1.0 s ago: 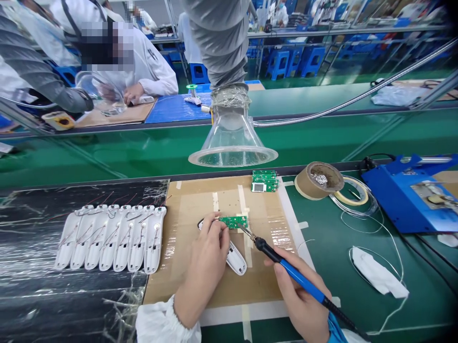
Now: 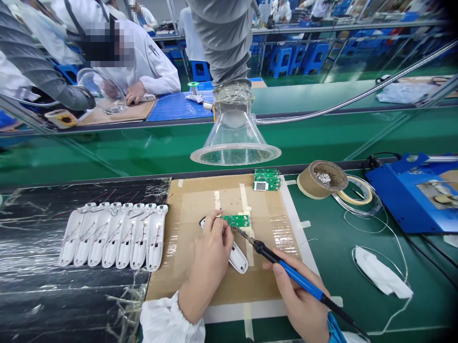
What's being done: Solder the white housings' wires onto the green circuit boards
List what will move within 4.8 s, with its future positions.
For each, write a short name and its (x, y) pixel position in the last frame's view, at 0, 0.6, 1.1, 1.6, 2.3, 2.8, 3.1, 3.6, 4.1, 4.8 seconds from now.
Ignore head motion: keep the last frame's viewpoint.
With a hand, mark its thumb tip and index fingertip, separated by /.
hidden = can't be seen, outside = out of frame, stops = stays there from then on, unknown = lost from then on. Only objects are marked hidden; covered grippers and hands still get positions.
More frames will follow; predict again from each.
blue soldering iron: (292, 272) (293, 273) (293, 273) (292, 271) (295, 271) (295, 271) (301, 272) (327, 255) (293, 211) (251, 234)
white housing with wires: (230, 250) (230, 250) (229, 250) (229, 251) (230, 251) (231, 250) (231, 251) (205, 228) (58, 163) (58, 163)
green circuit board: (236, 220) (236, 220) (236, 220) (236, 220) (236, 220) (236, 220) (236, 220) (216, 198) (68, 153) (68, 153)
white housing with wires: (156, 237) (156, 237) (156, 237) (156, 237) (156, 237) (156, 237) (156, 237) (156, 237) (153, 239) (186, 247)
green circuit board: (266, 185) (266, 185) (266, 185) (266, 185) (266, 185) (266, 185) (266, 185) (266, 185) (266, 185) (232, 226)
left hand: (223, 229)/(225, 229) (222, 228)/(226, 229) (222, 228)/(226, 229) (223, 228)/(227, 229) (222, 228)/(226, 230) (224, 229)/(229, 230) (224, 228)/(229, 232) (204, 198)/(207, 203) (148, 206)/(152, 203) (182, 256)/(185, 260)
right hand: (275, 264)/(269, 251) (275, 264)/(268, 253) (275, 262)/(268, 252) (275, 262)/(269, 253) (278, 262)/(272, 250) (277, 262)/(272, 250) (283, 261)/(277, 249) (311, 243)/(307, 234) (281, 201)/(273, 196) (246, 229)/(238, 230)

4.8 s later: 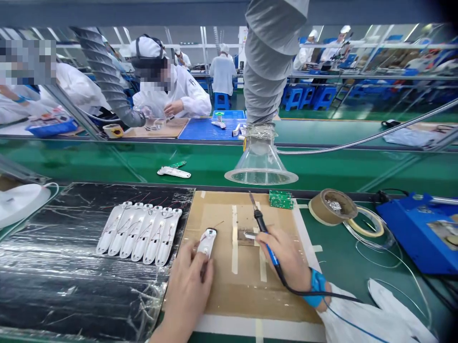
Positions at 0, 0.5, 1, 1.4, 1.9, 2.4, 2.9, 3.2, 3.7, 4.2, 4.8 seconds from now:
blue soldering iron: (268, 246) (262, 250) (272, 246) (273, 249) (275, 247) (287, 253) (295, 260) stops
white housing with wires: (203, 252) (202, 268) (221, 289) (223, 289) (224, 288) (209, 270) (202, 264) stops
left hand: (205, 258)/(206, 261) (217, 229)/(221, 231) (241, 247)/(245, 258) (240, 246)/(246, 253) (242, 245)/(249, 252) (234, 231)/(235, 241) (231, 228)/(230, 236) stops
right hand: (264, 240)/(256, 241) (259, 249)/(249, 249) (251, 239)/(254, 239) (253, 242)/(257, 241) (254, 239)/(258, 239) (276, 248)/(273, 229) (279, 252)/(278, 247) stops

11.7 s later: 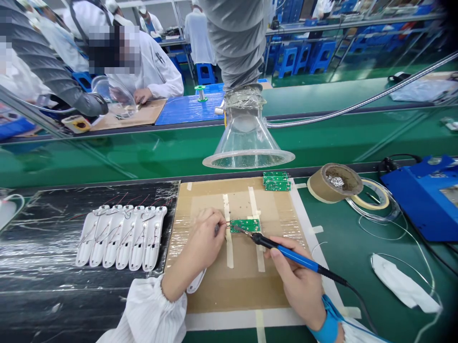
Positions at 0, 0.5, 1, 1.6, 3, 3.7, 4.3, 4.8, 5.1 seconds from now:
blue soldering iron: (289, 254) (288, 254) (293, 254) (281, 272) (268, 257) (310, 275) stops
white housing with wires: (202, 260) (202, 260) (202, 260) (210, 260) (235, 264) (240, 258) stops
left hand: (221, 224)/(224, 230) (221, 224)/(224, 231) (221, 224)/(223, 232) (203, 261)/(209, 231) (231, 244)/(240, 248) (234, 234)/(241, 239) stops
right hand: (273, 248)/(269, 240) (272, 248)/(268, 241) (276, 249)/(272, 239) (267, 262)/(256, 255) (256, 248)/(249, 239) (288, 266)/(285, 252) stops

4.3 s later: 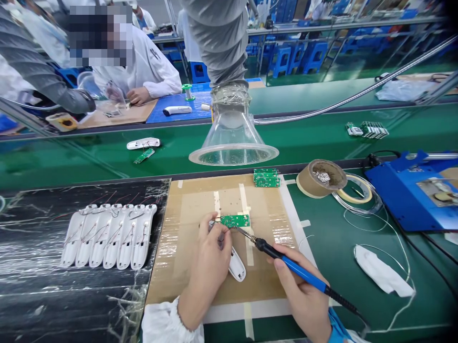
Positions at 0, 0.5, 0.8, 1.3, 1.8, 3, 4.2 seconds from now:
blue soldering iron: (293, 267) (292, 268) (292, 268) (294, 269) (295, 268) (296, 268) (318, 207)
right hand: (275, 260)/(272, 248) (274, 261)/(270, 248) (273, 260)/(270, 248) (275, 262)/(272, 249) (276, 261)/(273, 248) (276, 259)/(273, 247) (307, 195)/(302, 190)

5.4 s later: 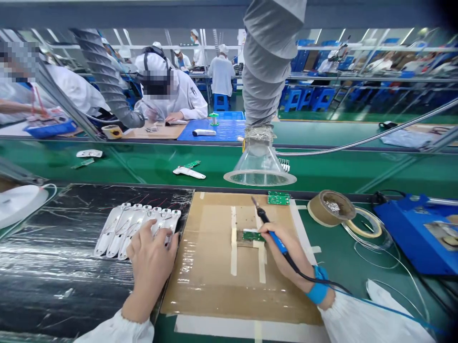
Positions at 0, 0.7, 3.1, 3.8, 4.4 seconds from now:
blue soldering iron: (276, 239) (263, 251) hidden hidden (294, 235)
white housing with wires: (167, 234) (201, 259) (208, 249) stops
green circuit board: (254, 236) (245, 240) (248, 238) stops
left hand: (172, 234)/(171, 237) (204, 248)/(204, 234) (214, 164)/(209, 162) (206, 163)/(201, 162) unknown
right hand: (267, 233)/(261, 236) (255, 244)/(248, 242) unknown

